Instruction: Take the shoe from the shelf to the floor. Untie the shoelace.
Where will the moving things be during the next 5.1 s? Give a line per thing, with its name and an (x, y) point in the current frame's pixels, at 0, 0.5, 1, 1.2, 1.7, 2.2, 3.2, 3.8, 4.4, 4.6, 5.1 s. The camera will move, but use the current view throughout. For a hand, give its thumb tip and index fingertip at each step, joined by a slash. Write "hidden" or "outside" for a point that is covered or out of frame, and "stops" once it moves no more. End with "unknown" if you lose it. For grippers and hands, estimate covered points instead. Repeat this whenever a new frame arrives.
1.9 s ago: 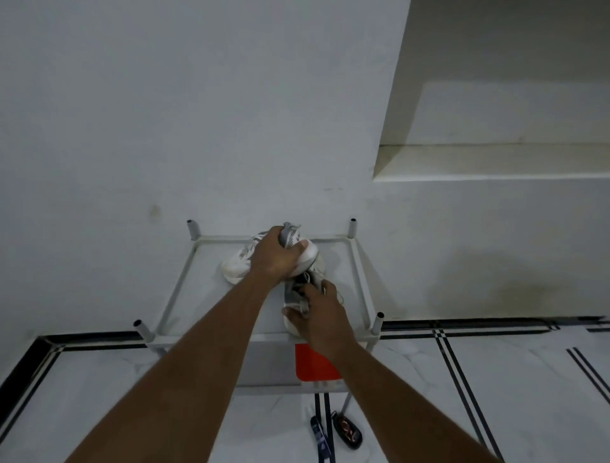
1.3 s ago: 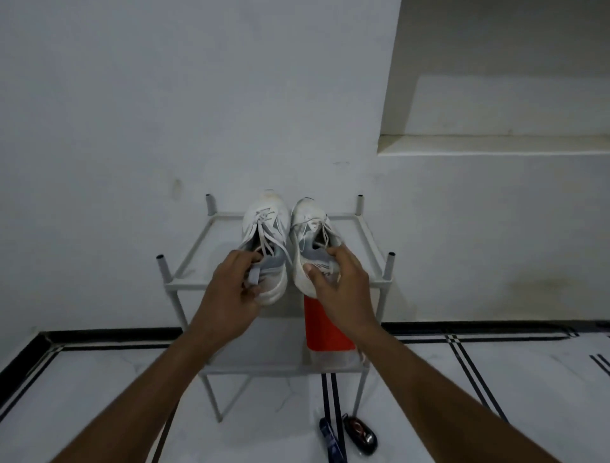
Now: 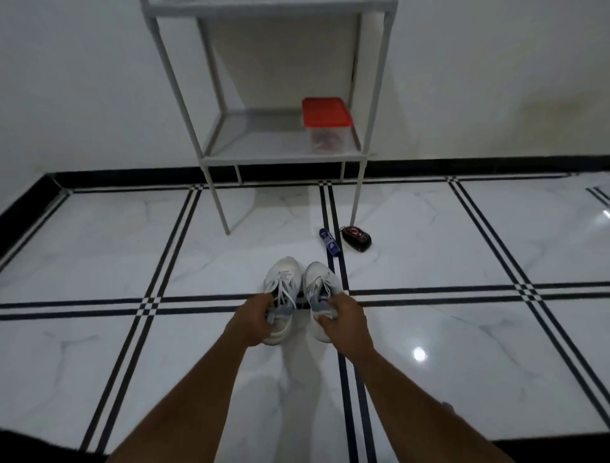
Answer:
white sneaker: (322, 296) (329, 306) (327, 306) (326, 304) (326, 303) (326, 306) (327, 308) stops
left hand: (274, 323)/(270, 316) (289, 348)/(286, 338) (299, 323)/(286, 322) (309, 299)/(309, 294) (320, 297)/(322, 298) (303, 227)/(303, 227) (321, 307)/(327, 303) (317, 297)/(317, 292) (282, 261)/(277, 252) (313, 317)/(316, 318) (323, 312)/(314, 311)
right hand: (317, 321)/(325, 307) (322, 340)/(329, 336) (320, 340)/(336, 316) (317, 330)/(334, 315) (317, 330)/(328, 326) (317, 331)/(328, 323) (319, 332)/(327, 325) (319, 332)/(330, 324) (328, 313)/(335, 314) (325, 306)/(326, 305) (334, 254)/(332, 263)

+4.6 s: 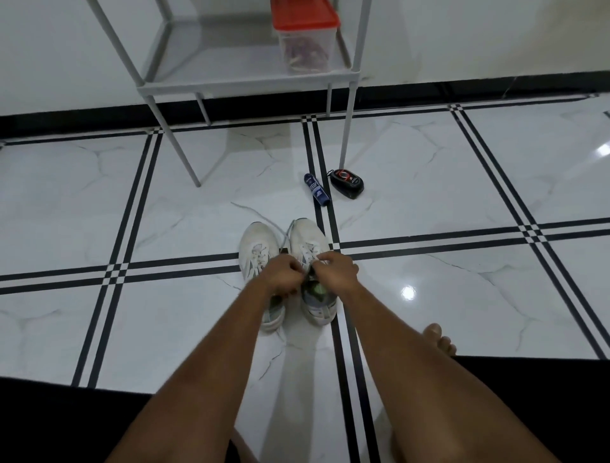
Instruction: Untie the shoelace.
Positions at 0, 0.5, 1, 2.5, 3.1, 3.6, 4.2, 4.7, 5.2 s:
left hand: (300, 277)/(303, 278) (311, 271)/(301, 271) (301, 271)/(303, 273) (298, 270)/(299, 270) (294, 273)/(298, 272) (296, 273)/(298, 273) (306, 272)/(309, 260) (305, 255)/(300, 243) (287, 247)/(288, 245)
right hand: (313, 264)/(315, 262) (320, 205)/(319, 216) (314, 269)/(329, 263) (315, 264)/(317, 252) (308, 266)/(311, 264) (309, 275)/(312, 263) (313, 272)/(329, 270) (328, 272)/(326, 275) (327, 271)/(326, 278)

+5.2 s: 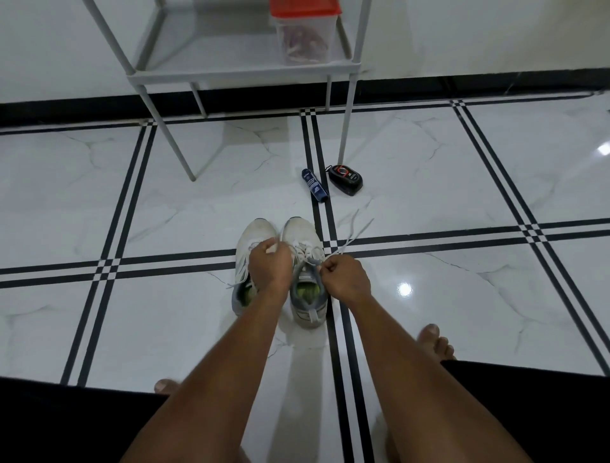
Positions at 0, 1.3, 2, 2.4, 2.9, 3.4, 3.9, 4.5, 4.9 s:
left hand: (282, 245)/(284, 242) (305, 260)/(299, 243) (307, 273)/(298, 265) (297, 271)/(305, 258) (289, 243)/(284, 243) (278, 239)/(280, 242) (303, 247)/(299, 248) (309, 260)/(308, 262) (267, 233)/(243, 215)

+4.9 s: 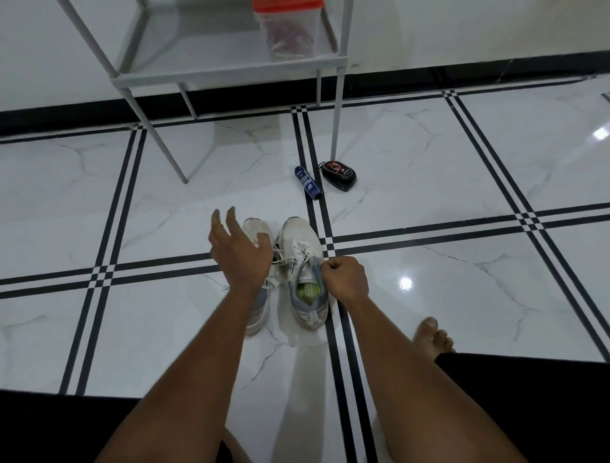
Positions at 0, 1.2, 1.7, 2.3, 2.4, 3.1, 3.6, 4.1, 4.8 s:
white sneaker: (261, 283) (261, 283) (261, 283) (261, 283) (261, 283) (261, 283) (240, 269) (199, 278) (193, 285)
left hand: (260, 234)/(235, 216) (285, 268)/(287, 270) (285, 267)/(288, 268) (283, 268)/(285, 271) (283, 269)/(286, 269) (283, 267)/(284, 269) (275, 256)/(274, 249) (222, 282)/(216, 266) (275, 278)/(277, 269)
right hand: (323, 263)/(328, 279) (306, 262)/(311, 260) (304, 266)/(304, 263) (302, 264)/(298, 263) (313, 239)/(309, 240) (304, 258)/(301, 258) (293, 273)/(320, 252) (292, 281)/(309, 261) (329, 267)/(325, 279)

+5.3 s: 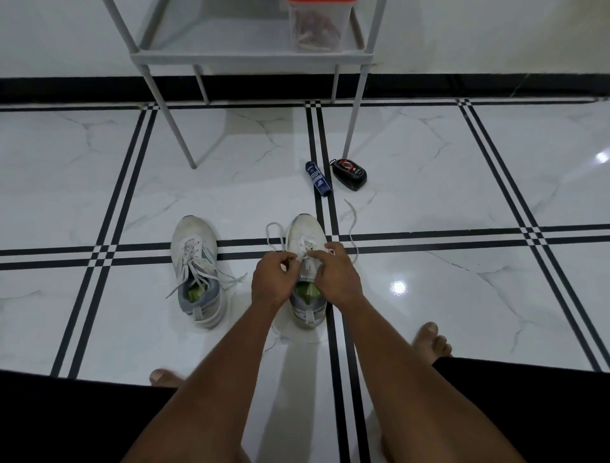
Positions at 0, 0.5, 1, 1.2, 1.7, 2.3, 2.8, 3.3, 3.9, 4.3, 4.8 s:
left hand: (295, 259)/(296, 258) (291, 259)/(295, 265) (287, 262)/(291, 271) (288, 263)/(291, 273) (287, 263)/(290, 274) (286, 264)/(290, 275) (284, 263)/(288, 275) (309, 267)/(302, 257) (262, 241)/(265, 242) (275, 227)/(277, 234) (297, 255)/(298, 255)
right hand: (318, 270)/(310, 254) (307, 259)/(308, 254) (300, 261)/(302, 256) (309, 248)/(314, 250) (303, 258)/(305, 258) (303, 256)/(304, 258) (310, 231)/(341, 221) (327, 259)/(332, 276) (327, 261)/(335, 279) stops

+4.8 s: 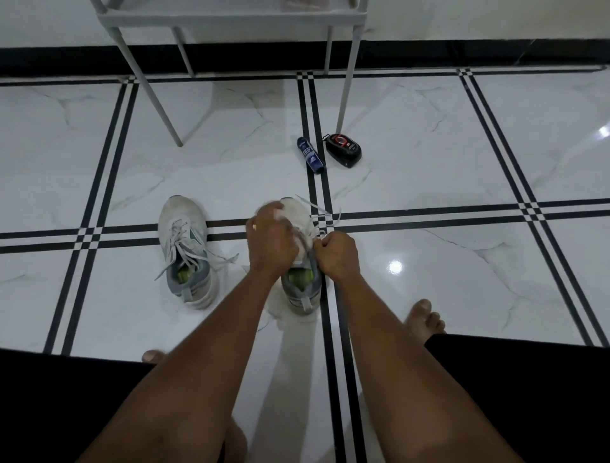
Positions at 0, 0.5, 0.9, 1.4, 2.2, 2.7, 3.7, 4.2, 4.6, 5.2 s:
left hand: (289, 233)/(290, 234) (306, 242)/(303, 242) (251, 203)/(231, 195) (274, 246)/(272, 240) (299, 239)/(296, 234) (272, 223)/(270, 233) (292, 228)/(287, 217) (244, 204)/(245, 208) (299, 239)/(297, 236) (266, 211)/(233, 200)
right hand: (319, 244)/(327, 256) (319, 241)/(325, 255) (320, 244)/(327, 255) (319, 242)/(321, 254) (315, 242)/(315, 245) (320, 245)/(321, 251) stops

